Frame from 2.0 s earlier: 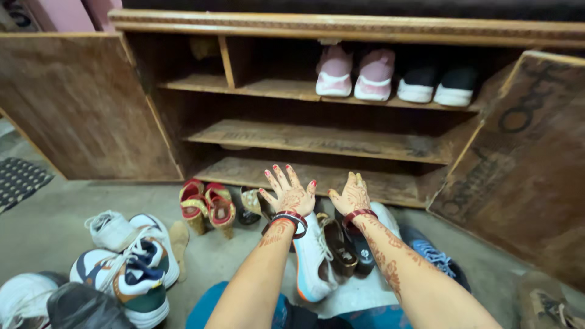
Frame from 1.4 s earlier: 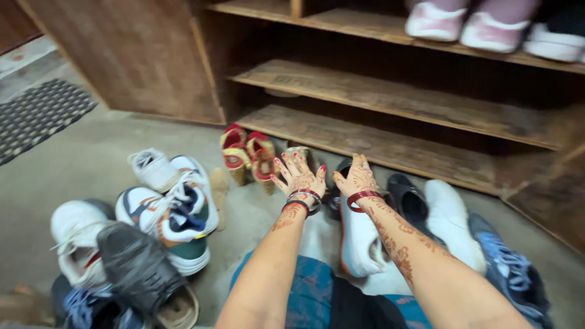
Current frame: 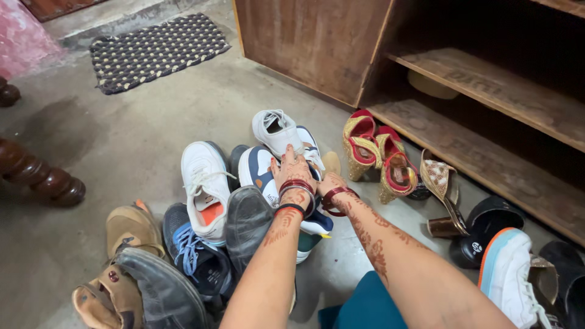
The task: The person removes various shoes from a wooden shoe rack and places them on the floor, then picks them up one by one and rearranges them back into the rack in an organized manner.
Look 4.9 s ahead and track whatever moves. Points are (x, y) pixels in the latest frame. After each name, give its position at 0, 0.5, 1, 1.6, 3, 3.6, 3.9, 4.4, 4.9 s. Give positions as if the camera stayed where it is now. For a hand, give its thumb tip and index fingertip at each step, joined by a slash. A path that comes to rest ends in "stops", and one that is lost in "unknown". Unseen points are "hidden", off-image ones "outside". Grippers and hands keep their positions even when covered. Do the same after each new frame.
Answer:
white and navy sneaker with green heel: (310, 155) (326, 180) (346, 195) (399, 172) outside outside outside outside outside
left hand: (312, 176)/(300, 157) (327, 167)/(304, 156) (343, 171)/(320, 166) (448, 150)/(383, 153) outside outside outside outside outside
right hand: (309, 182)/(323, 189) (341, 179)/(348, 180) (369, 181)/(374, 178) (480, 197)/(466, 185) outside outside outside outside outside

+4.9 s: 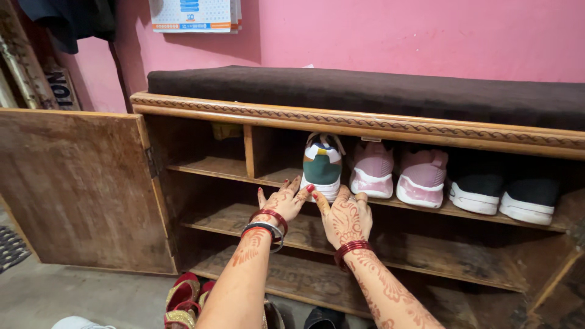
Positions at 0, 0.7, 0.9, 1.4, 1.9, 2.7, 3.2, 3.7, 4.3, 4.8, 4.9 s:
left hand: (311, 188)/(298, 176) (313, 179)/(303, 171) (314, 179)/(306, 173) (315, 188)/(302, 176) (313, 190)/(301, 175) (280, 236)/(257, 212) outside/(122, 312) outside outside outside outside
right hand: (314, 194)/(340, 191) (316, 199)/(343, 187) (315, 198)/(343, 186) (316, 196)/(341, 190) (317, 193)/(342, 188) (294, 235)/(325, 214) (176, 304)/(214, 269) outside outside outside outside

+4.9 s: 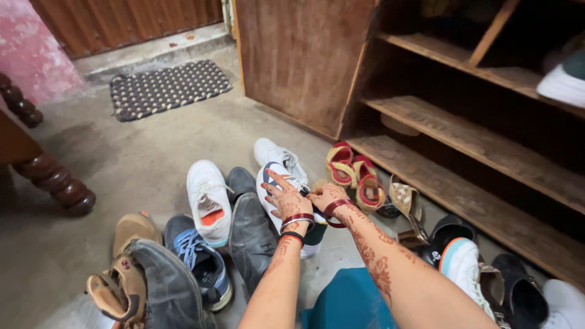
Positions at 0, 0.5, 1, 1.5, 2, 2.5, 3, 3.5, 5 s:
white and navy sneaker with green heel: (565, 78) (565, 78) (565, 78) (565, 78) (565, 78) (565, 78) (565, 78) (583, 71) outside
white and navy sneaker with green heel: (289, 205) (348, 169) (463, 135) outside outside outside outside outside outside
left hand: (305, 198)/(267, 171) (368, 163)/(316, 128) (459, 126)/(414, 75) (528, 74)/(489, 29) (569, 51)/(538, 23) outside/(582, 40) outside/(533, 37) outside/(538, 33) (583, 63)/(555, 33)
right hand: (308, 196)/(314, 196) (368, 164)/(370, 159) (483, 134)/(485, 127) (541, 172)/outside (548, 120)/outside (530, 82)/outside outside outside outside

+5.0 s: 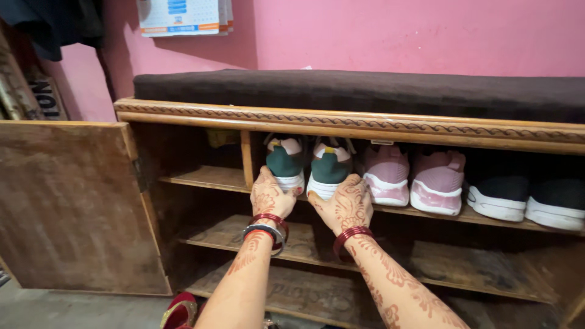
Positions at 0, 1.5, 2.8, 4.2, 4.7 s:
white and navy sneaker with green heel: (285, 164) (283, 162) (274, 169) stops
left hand: (299, 189)/(271, 171) (294, 189)/(255, 171) (354, 323)/(298, 282) outside outside
right hand: (310, 193)/(348, 183) (317, 209)/(350, 189) (352, 314)/(392, 259) outside outside

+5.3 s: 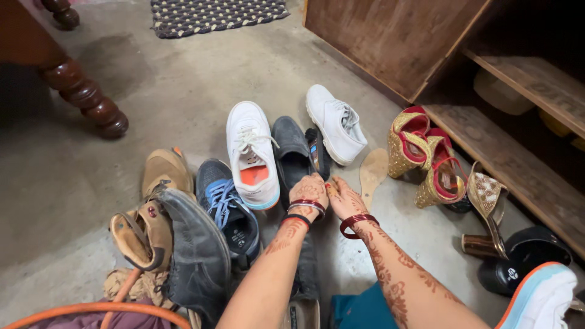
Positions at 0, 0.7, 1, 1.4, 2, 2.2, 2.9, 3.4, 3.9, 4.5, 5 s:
dark grey loafer: (292, 155) (298, 160) (299, 161) (317, 139) (412, 91) (475, 68) outside outside outside outside outside
left hand: (323, 184)/(315, 183) (315, 187)/(284, 175) (319, 187)/(284, 181) (335, 179)/(300, 162) (444, 146)/(389, 113) (512, 137)/(449, 92) outside outside outside outside outside
right hand: (329, 186)/(337, 176) (329, 190)/(333, 187) (331, 189)/(334, 187) (349, 182)/(348, 176) (455, 154)/(449, 150) (522, 147)/(514, 143) outside outside outside outside outside

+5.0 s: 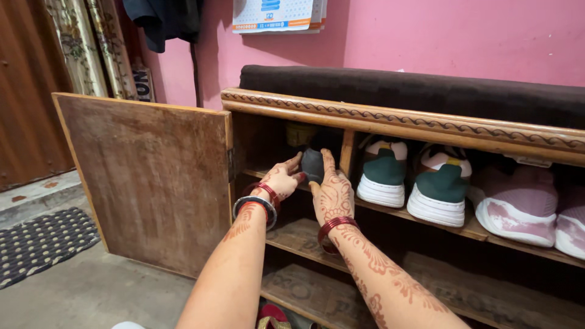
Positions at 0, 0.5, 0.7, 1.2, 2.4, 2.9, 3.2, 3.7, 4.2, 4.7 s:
left hand: (307, 174)/(303, 150) (301, 177)/(298, 150) (302, 176)/(285, 156) (294, 201)/(257, 181) outside outside outside outside outside outside
right hand: (312, 184)/(326, 147) (311, 185)/(328, 145) (312, 189)/(343, 150) (294, 211)/(325, 178) outside outside outside outside outside outside

